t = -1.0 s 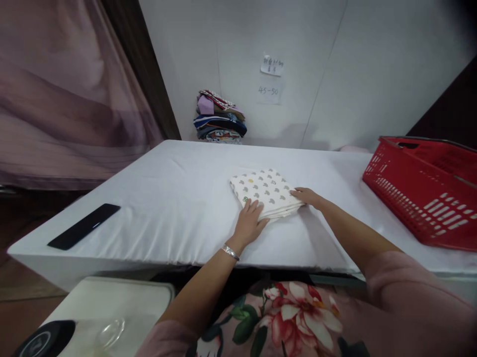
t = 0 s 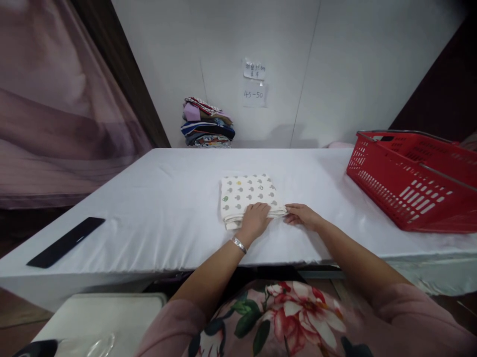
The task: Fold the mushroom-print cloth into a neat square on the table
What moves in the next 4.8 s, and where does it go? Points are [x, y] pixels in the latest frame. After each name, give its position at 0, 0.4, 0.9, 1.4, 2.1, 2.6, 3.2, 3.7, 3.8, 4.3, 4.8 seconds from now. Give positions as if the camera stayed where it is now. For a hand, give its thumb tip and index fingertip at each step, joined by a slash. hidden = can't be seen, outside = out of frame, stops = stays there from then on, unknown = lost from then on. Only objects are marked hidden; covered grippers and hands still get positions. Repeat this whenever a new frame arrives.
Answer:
left hand: [272, 217]/[271, 210] [273, 218]/[274, 210] [281, 213]/[279, 210] [281, 211]/[279, 214] [278, 204]/[278, 208] [279, 208]/[279, 210] [278, 206]/[277, 210] [278, 209]/[277, 211] [278, 209]/[278, 211] [282, 214]/[280, 214] [258, 219]/[258, 210]
right hand: [285, 209]/[282, 208] [285, 210]/[283, 207] [286, 210]/[289, 218] [284, 209]/[287, 214] [286, 209]/[287, 214] [282, 210]/[284, 214] [279, 212]/[284, 210] [280, 211]/[279, 211] [281, 211]/[280, 211] [285, 208]/[288, 212] [280, 211]/[286, 215]

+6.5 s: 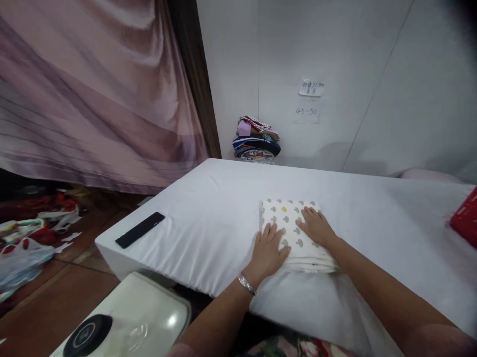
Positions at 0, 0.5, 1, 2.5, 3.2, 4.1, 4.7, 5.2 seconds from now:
white mushroom-print cloth: [295, 232] [293, 233] [279, 212] [278, 214] stops
left hand: [288, 250]/[284, 232] [270, 216]/[263, 211] [265, 197]/[259, 193] [248, 231]/[248, 228] [246, 232]/[252, 226] [250, 229]/[251, 227] [253, 229]/[257, 225] [247, 229]/[254, 226]
right hand: [299, 222]/[300, 212] [298, 222]/[299, 211] [284, 211]/[287, 202] [266, 230]/[263, 231] [273, 233]/[262, 231] [274, 231]/[264, 229] [272, 232]/[262, 230] [289, 235]/[283, 232]

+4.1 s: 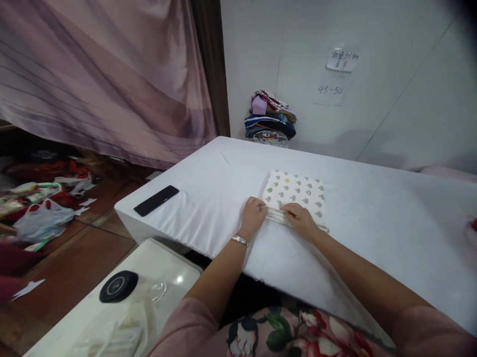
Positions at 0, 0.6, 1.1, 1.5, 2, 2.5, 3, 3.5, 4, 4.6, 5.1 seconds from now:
left hand: [264, 209]/[266, 207] [268, 209]/[272, 206] [262, 208]/[269, 206] [263, 212]/[268, 210] [286, 204]/[285, 195] [284, 207]/[284, 197] [280, 187]/[271, 178] [277, 185]/[266, 177] [271, 190]/[260, 182] [305, 215]/[307, 207] [312, 215]/[313, 209]
right hand: [289, 213]/[279, 210] [288, 214]/[277, 211] [304, 218]/[297, 215] [314, 226]/[306, 221] [315, 225]/[306, 224] [298, 194]/[301, 186] [299, 195]/[300, 188] [310, 203]/[313, 193] [315, 203]/[315, 196] [326, 219]/[323, 214] [322, 220]/[319, 211]

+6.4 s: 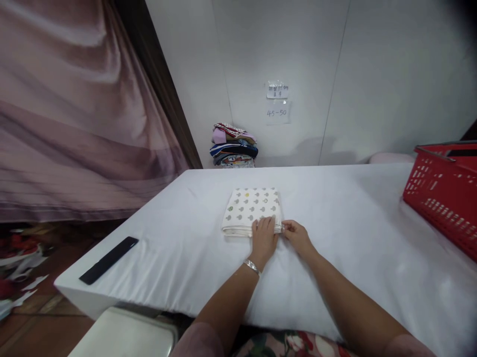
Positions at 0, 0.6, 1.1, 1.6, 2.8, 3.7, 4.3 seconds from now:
white mushroom-print cloth: [253, 210] [256, 217] [258, 219] [268, 220] stops
left hand: [275, 233]/[276, 218] [280, 239]/[284, 232] [263, 233]/[259, 228] [244, 234]/[241, 229] [261, 249]/[258, 242] [263, 241]/[267, 238] [264, 244]/[267, 239]
right hand: [281, 230]/[282, 225] [282, 226]/[287, 215] [282, 233]/[288, 215] [299, 226]/[305, 211] [278, 239]/[272, 237] [280, 239]/[273, 233] [283, 235]/[276, 233]

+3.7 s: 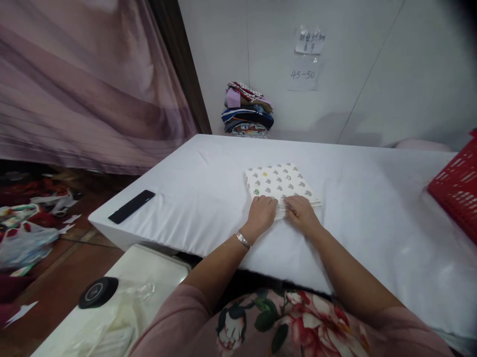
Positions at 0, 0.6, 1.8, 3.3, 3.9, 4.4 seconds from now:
left hand: [272, 208]/[276, 207] [272, 211]/[276, 207] [282, 215]/[282, 211] [280, 215]/[282, 211] [279, 216]/[282, 214] [265, 208]/[269, 207]
right hand: [289, 209]/[283, 202] [292, 205]/[285, 203] [294, 210]/[286, 207] [320, 204]/[312, 200] [302, 198]/[299, 192] [282, 192]/[285, 184]

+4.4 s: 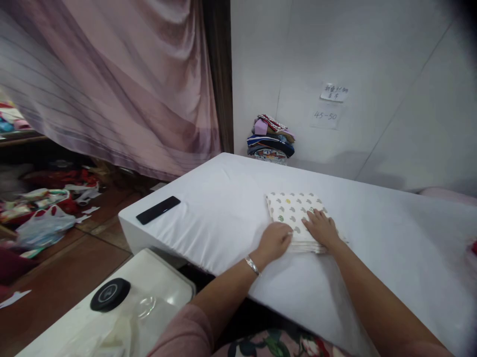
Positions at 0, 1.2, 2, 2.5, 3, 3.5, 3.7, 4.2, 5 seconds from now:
left hand: [289, 234]/[294, 233] [265, 197]/[271, 193] [264, 194]/[270, 192] [264, 192]/[269, 190] [260, 191]/[265, 187] [281, 201]/[284, 196] [283, 200]/[285, 195] [303, 220]/[306, 213] [303, 220]/[307, 212]
right hand: [305, 220]/[307, 213] [304, 222]/[307, 214] [260, 227]/[261, 213] [260, 228]/[260, 213] [259, 228]/[260, 214] [274, 213]/[268, 212] [305, 195]/[302, 196] [313, 197]/[310, 191] [313, 196]/[306, 190]

